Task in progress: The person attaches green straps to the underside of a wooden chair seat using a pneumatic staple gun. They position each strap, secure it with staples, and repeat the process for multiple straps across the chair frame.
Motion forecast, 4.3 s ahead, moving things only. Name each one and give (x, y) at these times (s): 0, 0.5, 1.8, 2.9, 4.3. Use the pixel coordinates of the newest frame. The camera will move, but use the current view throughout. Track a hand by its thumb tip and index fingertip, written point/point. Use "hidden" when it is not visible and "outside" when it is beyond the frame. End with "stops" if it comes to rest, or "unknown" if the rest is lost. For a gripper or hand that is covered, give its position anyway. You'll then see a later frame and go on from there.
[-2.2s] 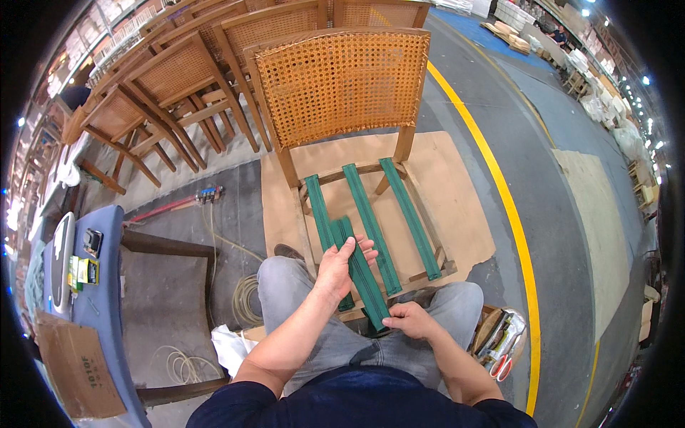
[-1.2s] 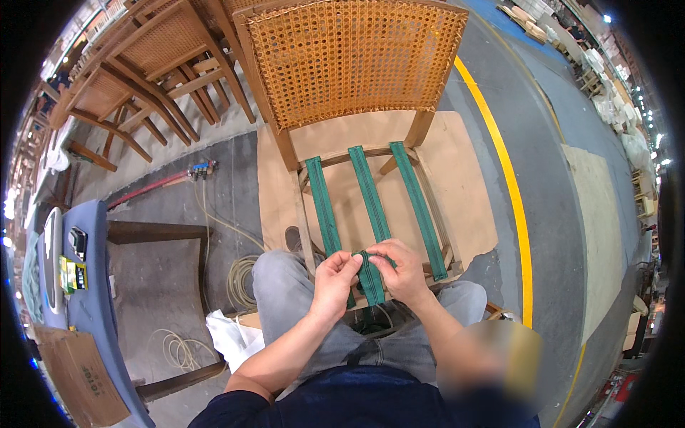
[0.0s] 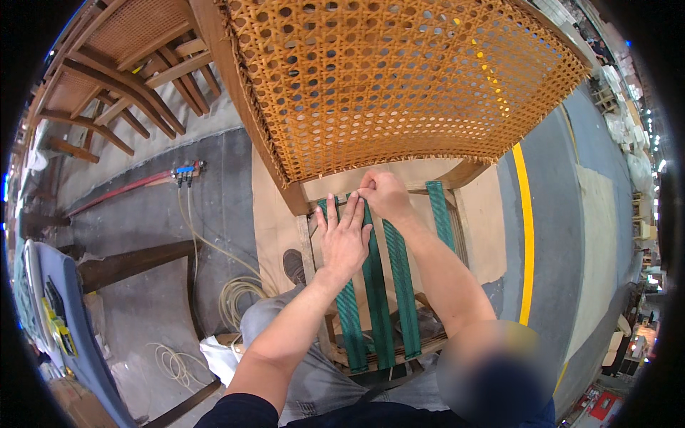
gray pneumatic staple gun: hidden hidden (439, 253) (386, 221) (380, 224)
left hand: (367, 225)/(359, 198) (367, 221)/(364, 193) (371, 227)/(367, 200) (364, 222)/(354, 208) (362, 223)/(353, 218)
right hand: (358, 190)/(363, 188) (533, 305)/(533, 301) (434, 239)/(433, 241) (375, 202)/(379, 206) (372, 207)/(377, 211)

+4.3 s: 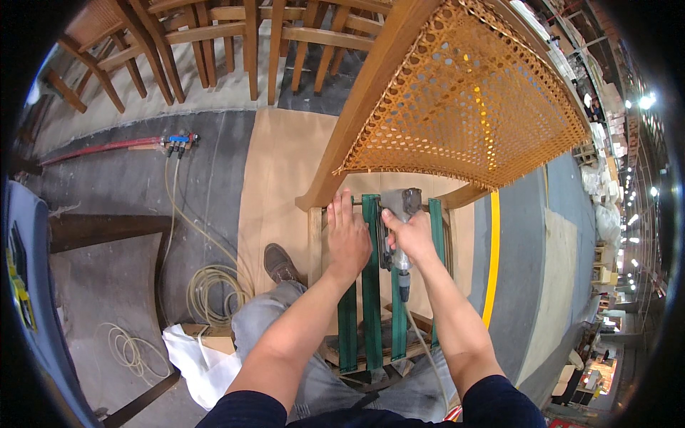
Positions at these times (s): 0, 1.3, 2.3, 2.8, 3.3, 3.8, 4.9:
green webbing strap: (371, 287) (364, 274) (356, 260) (357, 239) (364, 237) (362, 237) (331, 263)
gray pneumatic staple gun: (398, 225) (479, 380) (467, 390) stops
left hand: (365, 225)/(357, 218) (370, 338)/(374, 346) (357, 336)/(365, 342) (369, 326)/(377, 297) (366, 326)/(381, 296) (372, 341)/(377, 320) (334, 310)/(343, 312)
right hand: (383, 210)/(385, 215) (492, 369)/(480, 373) (352, 326)/(346, 335) (344, 321)/(347, 315) (359, 312)/(344, 320) (370, 283)/(359, 279) (371, 286)/(359, 281)

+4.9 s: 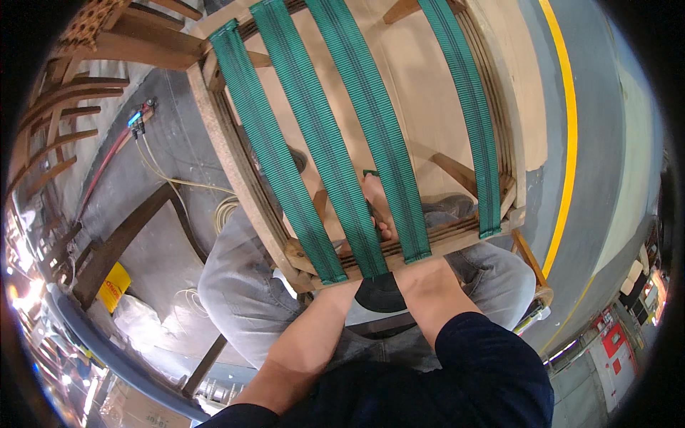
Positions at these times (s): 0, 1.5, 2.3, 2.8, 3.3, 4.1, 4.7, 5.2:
green webbing strap: (330, 155) (342, 115) (369, 124) (363, 115) (352, 129) (339, 147) (338, 150) (325, 135)
gray pneumatic staple gun: (535, 316) (546, 347) (414, 318) (388, 327) (448, 361) (410, 326) (389, 330) (551, 372)
left hand: (350, 217)/(361, 220) (364, 181)/(372, 185) (384, 205)/(398, 197) (381, 198)/(391, 198) (403, 271)/(409, 266) (361, 219)/(375, 221) (362, 220)/(376, 228) (350, 240)/(346, 223)
right hand: (398, 171)/(377, 170) (542, 335)/(554, 322) (399, 294)/(410, 286) (375, 298)/(386, 292) (444, 316)/(448, 310) (396, 289)/(403, 285) (378, 293)/(391, 289) (564, 342)/(561, 335)

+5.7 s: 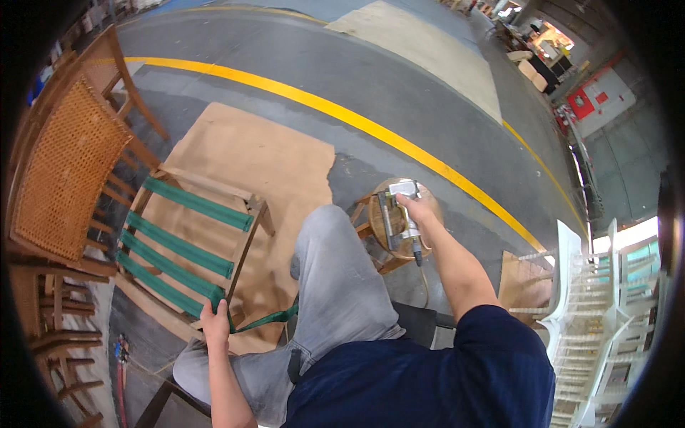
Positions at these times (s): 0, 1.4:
green webbing strap: (171, 267) (178, 289)
gray pneumatic staple gun: (402, 211) (378, 215)
left hand: (221, 301)/(219, 298) (220, 321)/(226, 321)
right hand: (396, 200)/(398, 206) (272, 299)/(256, 293)

